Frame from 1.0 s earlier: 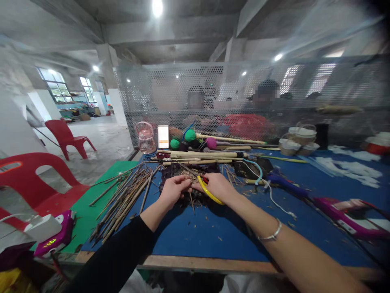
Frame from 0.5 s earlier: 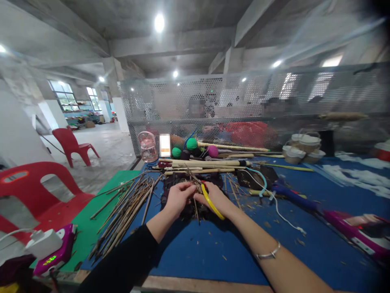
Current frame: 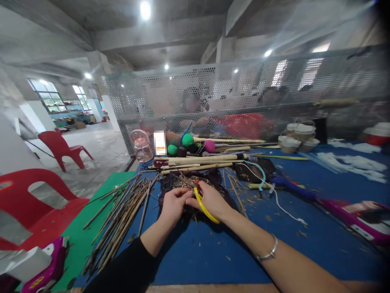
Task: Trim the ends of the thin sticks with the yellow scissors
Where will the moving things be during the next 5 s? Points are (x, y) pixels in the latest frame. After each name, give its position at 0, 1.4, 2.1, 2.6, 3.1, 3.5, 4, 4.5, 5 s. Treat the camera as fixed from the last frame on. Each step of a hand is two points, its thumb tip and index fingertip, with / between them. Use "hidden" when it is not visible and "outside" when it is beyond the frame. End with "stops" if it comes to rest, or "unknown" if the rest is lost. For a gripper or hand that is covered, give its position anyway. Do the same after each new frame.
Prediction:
right hand: (187, 203)/(195, 191) (188, 202)/(199, 197) (190, 201)/(199, 199) (190, 200)/(198, 195) (190, 200)/(198, 195) (189, 200)/(196, 193) (190, 199)/(199, 199) (189, 200)/(198, 198) (189, 201)/(197, 190)

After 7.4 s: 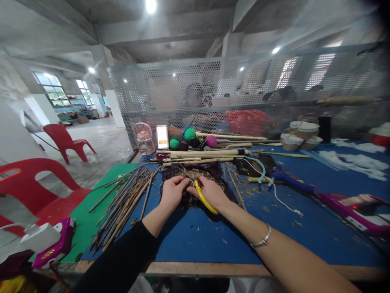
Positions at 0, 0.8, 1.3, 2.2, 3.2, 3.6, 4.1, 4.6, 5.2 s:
yellow-handled scissors: (197, 186) (204, 181) (202, 184) stops
bunch of thin sticks: (189, 184) (181, 177) (187, 180) stops
left hand: (191, 180)/(192, 181) (181, 172)/(182, 177) (190, 178)/(189, 174) (195, 182)/(197, 182) (192, 180)/(193, 182) (192, 180)/(194, 179) (192, 180)/(190, 177) (194, 181)/(193, 184) (191, 179)/(190, 178)
right hand: (189, 190)/(196, 185) (196, 183)/(204, 188) (193, 189)/(200, 181) (191, 191)/(199, 180) (190, 192)/(199, 181) (189, 190)/(199, 185) (189, 192)/(198, 184) (191, 190)/(198, 182) (191, 188)/(199, 188)

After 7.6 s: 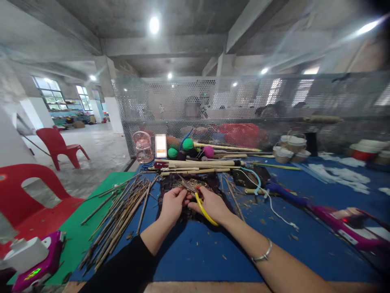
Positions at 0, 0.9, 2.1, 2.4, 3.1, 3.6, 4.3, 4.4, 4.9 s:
right hand: (190, 204)/(197, 195) (189, 204)/(198, 196) (190, 206)/(196, 194) (189, 205)/(197, 193) (190, 202)/(201, 201) (192, 206)/(200, 196) (190, 204)/(200, 198) (190, 204)/(198, 196) (190, 201)/(201, 202)

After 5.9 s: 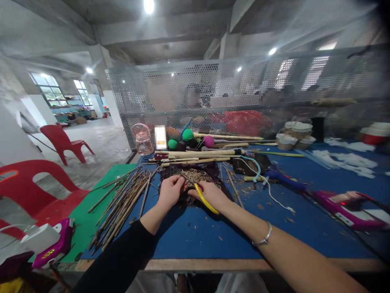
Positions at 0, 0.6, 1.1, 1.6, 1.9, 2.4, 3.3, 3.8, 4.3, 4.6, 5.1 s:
yellow-handled scissors: (197, 188) (229, 177) (213, 173) (202, 177) (204, 175) (203, 181) (202, 182) (202, 183) (202, 184) (201, 180) (207, 176)
thick brown stick: (235, 190) (241, 202) (219, 209) (211, 210) (185, 205) (112, 201) hidden hidden hidden hidden hidden
bunch of thin twigs: hidden hidden hidden hidden hidden hidden hidden hidden (131, 174) (146, 179) (178, 176)
left hand: (186, 178)/(187, 184) (185, 180)/(184, 187) (189, 177)/(191, 176) (191, 179)/(190, 180) (171, 167)/(171, 170) (129, 174)/(126, 174) (132, 179)/(132, 183) unknown
right hand: (189, 192)/(199, 193) (231, 181)/(235, 182) (204, 187)/(208, 184) (191, 192)/(199, 187) (195, 183)/(199, 187) (193, 190)/(200, 190) (194, 192)/(201, 192) (193, 193)/(201, 192) (193, 191)/(201, 190) (192, 186)/(200, 188) (198, 182)/(204, 184)

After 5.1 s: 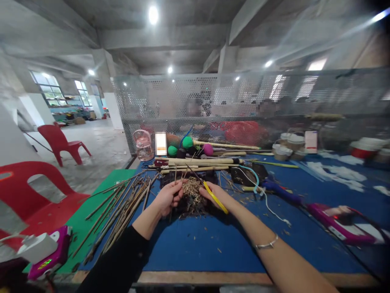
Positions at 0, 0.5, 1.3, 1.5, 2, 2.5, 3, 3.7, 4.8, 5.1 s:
yellow-handled scissors: (207, 186) (206, 191) (211, 181) (213, 180) (212, 179) (211, 179) (214, 174) (208, 181) (207, 186) (201, 186)
bunch of thin twigs: (179, 186) (180, 189) (185, 206) (187, 207) (188, 205) (188, 204) (191, 190) (189, 193) (186, 189) (183, 185)
left hand: (183, 183)/(186, 182) (188, 188)/(191, 190) (196, 199)/(194, 185) (193, 195)/(196, 192) (193, 195)/(198, 203) (195, 194)/(200, 202) (194, 192)/(198, 192) (192, 191)/(196, 194) (188, 186)/(189, 194) (185, 183)/(186, 189)
right hand: (198, 192)/(203, 194) (199, 196)/(208, 203) (198, 187)/(204, 189) (197, 188)/(204, 186) (196, 190)/(203, 187) (196, 187)/(202, 184) (203, 179)/(204, 177) (199, 185)/(200, 184) (202, 189)/(211, 192) (194, 191)/(199, 190)

